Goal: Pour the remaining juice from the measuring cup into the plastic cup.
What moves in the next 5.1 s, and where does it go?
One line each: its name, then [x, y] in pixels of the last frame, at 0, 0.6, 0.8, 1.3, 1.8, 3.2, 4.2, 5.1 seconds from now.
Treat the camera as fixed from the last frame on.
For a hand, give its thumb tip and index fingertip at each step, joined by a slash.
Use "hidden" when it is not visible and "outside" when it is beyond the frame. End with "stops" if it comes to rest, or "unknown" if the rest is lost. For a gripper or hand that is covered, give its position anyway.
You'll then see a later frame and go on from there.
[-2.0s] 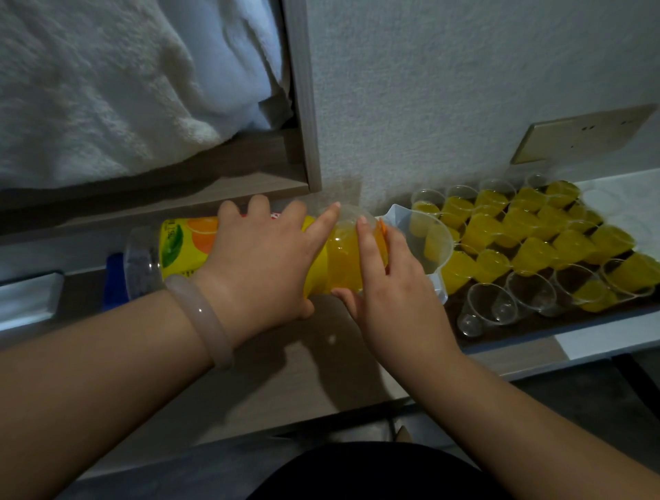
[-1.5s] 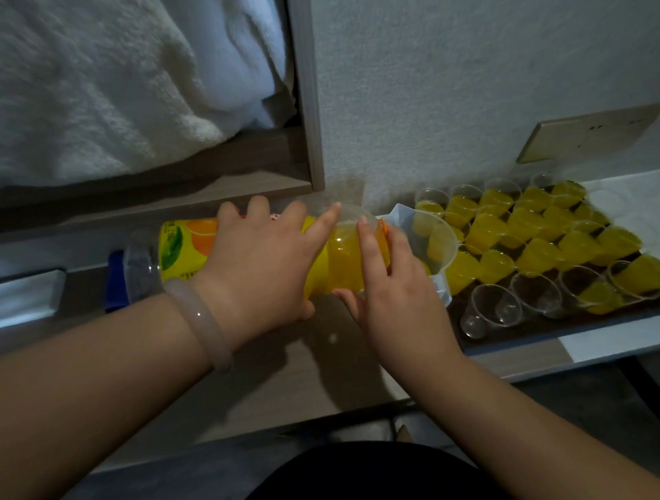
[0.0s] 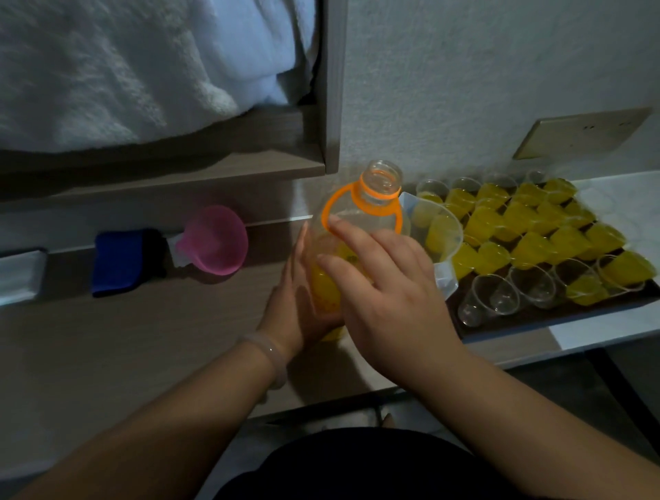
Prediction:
clear plastic measuring cup: [421, 245] [421, 245] [421, 245] [415, 246] [417, 244] [519, 169] [592, 190] outside
right hand: [346, 274]/[325, 253] [391, 270]/[397, 264] [442, 261]/[460, 261] [421, 270]/[439, 296] [432, 255]/[430, 271] [622, 170]/[621, 188] outside outside

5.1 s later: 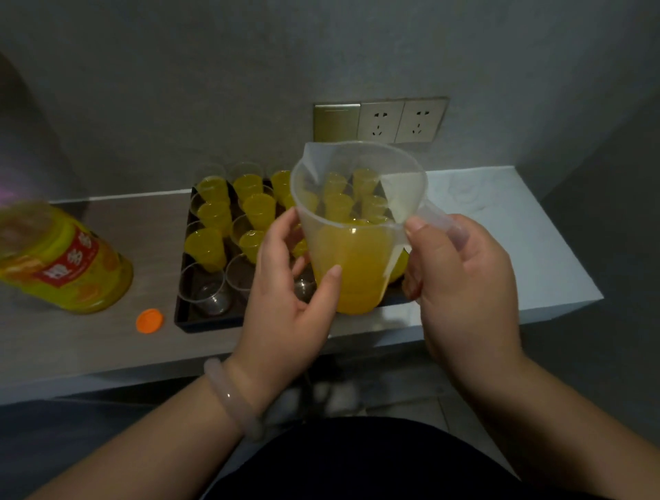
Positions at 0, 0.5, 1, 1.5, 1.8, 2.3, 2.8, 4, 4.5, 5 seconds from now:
clear plastic measuring cup: [356, 227] [348, 300] [345, 331] [371, 327] [375, 324] [373, 323] [377, 325] [388, 315] [390, 312] [377, 311]
left hand: [339, 264]/[307, 204] [327, 324]/[311, 271] [328, 343]/[322, 299] [352, 333]/[348, 297] [339, 332]/[350, 289] [329, 336]/[353, 292] [334, 322]/[365, 298] [326, 324]/[341, 296] [330, 321]/[345, 294] [321, 319]/[338, 291]
right hand: [416, 218]/[407, 255] [390, 295]/[392, 331] [372, 316]/[379, 354] [391, 294]/[406, 328] [393, 286]/[418, 318] [383, 284]/[419, 281] [389, 272]/[420, 276] [385, 248]/[412, 253] [387, 243]/[414, 246] [388, 265]/[415, 266]

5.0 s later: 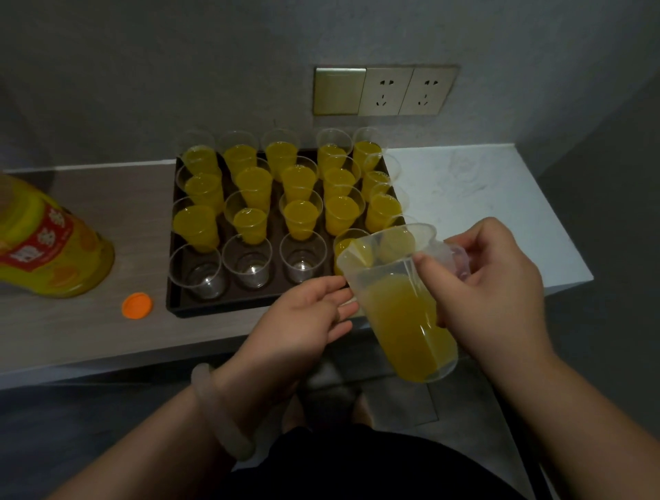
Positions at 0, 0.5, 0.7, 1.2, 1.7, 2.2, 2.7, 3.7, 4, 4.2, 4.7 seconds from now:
clear plastic measuring cup: [400, 301] [359, 311] [345, 310] [335, 309] [334, 310] [342, 312] [346, 312] [338, 309] [327, 306] [312, 307] [291, 305]
left hand: [332, 306]/[348, 276] [294, 320]/[315, 286] [279, 324]/[300, 287] [272, 322]/[294, 287] [272, 325]/[294, 289] [279, 327]/[298, 290] [282, 326]/[301, 290] [276, 323]/[297, 287] [271, 323]/[291, 285] [258, 328]/[283, 288] [234, 333]/[257, 289]
right hand: [413, 252]/[443, 254] [368, 254]/[396, 256] [349, 246]/[376, 248] [331, 233]/[359, 236] [326, 232]/[356, 233] [327, 232]/[359, 234] [331, 230]/[361, 231] [328, 231]/[357, 231] [332, 241]/[360, 246] [321, 251]/[349, 252] [280, 243]/[313, 240]

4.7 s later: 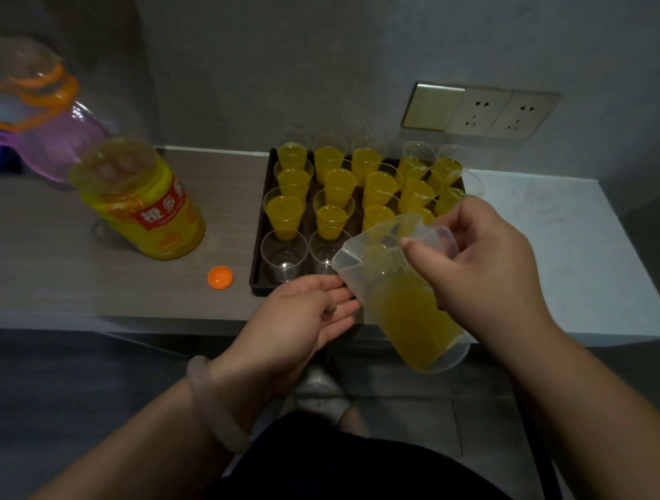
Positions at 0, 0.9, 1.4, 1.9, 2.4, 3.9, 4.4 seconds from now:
clear plastic measuring cup: [402, 294] [361, 298] [361, 293] [366, 291] [371, 292] [355, 283] [303, 286]
left hand: [330, 313]/[348, 278] [296, 309]/[323, 281] [293, 304]/[319, 279] [296, 303]/[323, 279] [296, 301]/[323, 278] [289, 300]/[316, 271] [246, 299]/[280, 272]
right hand: [402, 236]/[432, 238] [358, 219]/[384, 220] [359, 213]/[385, 216] [359, 209]/[385, 213] [358, 206]/[386, 207] [352, 211]/[385, 214] [304, 209]/[337, 213]

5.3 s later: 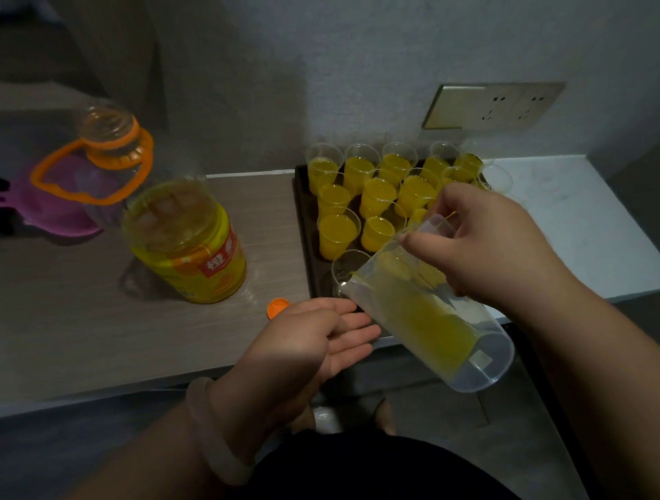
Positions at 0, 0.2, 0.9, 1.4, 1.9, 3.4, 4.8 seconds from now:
clear plastic measuring cup: [428, 312] [429, 313] [433, 304] [431, 299] [431, 295] [425, 294] [377, 226]
left hand: [348, 331]/[369, 305] [349, 332]/[369, 306] [351, 327]/[371, 304] [346, 322]/[368, 302] [345, 320]/[367, 300] [340, 318]/[358, 295] [253, 278]/[280, 254]
right hand: [397, 232]/[426, 227] [396, 230]/[421, 223] [385, 223]/[410, 213] [381, 218]/[403, 207] [373, 216]/[395, 205] [361, 206]/[384, 198] [451, 141]/[460, 155]

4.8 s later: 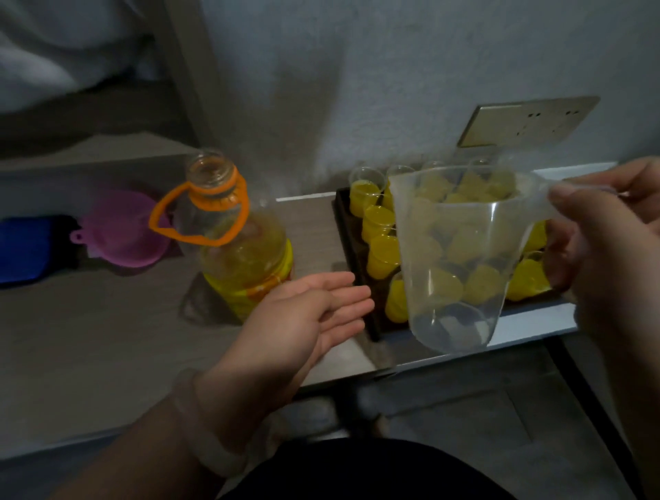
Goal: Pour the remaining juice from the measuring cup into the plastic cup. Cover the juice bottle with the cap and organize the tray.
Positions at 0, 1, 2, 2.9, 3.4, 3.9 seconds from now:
large juice bottle with orange handle: [237, 247] [237, 247] [237, 247] [240, 239] [267, 242] [277, 245]
clear plastic measuring cup: [462, 253] [310, 176] [294, 196] stops
orange bottle cap: [332, 330] [332, 330] [332, 330] [316, 222] [224, 151] [243, 164]
left hand: [334, 305]/[359, 281] [294, 311]/[316, 276] [224, 304]/[241, 277] [243, 265]/[172, 192] [243, 275]/[199, 205] [268, 275]/[220, 197]
right hand: [558, 177]/[548, 184] [353, 168]/[367, 168] [314, 259]/[320, 249] [293, 229]/[304, 204] [214, 167]/[235, 124] [212, 184]/[222, 143]

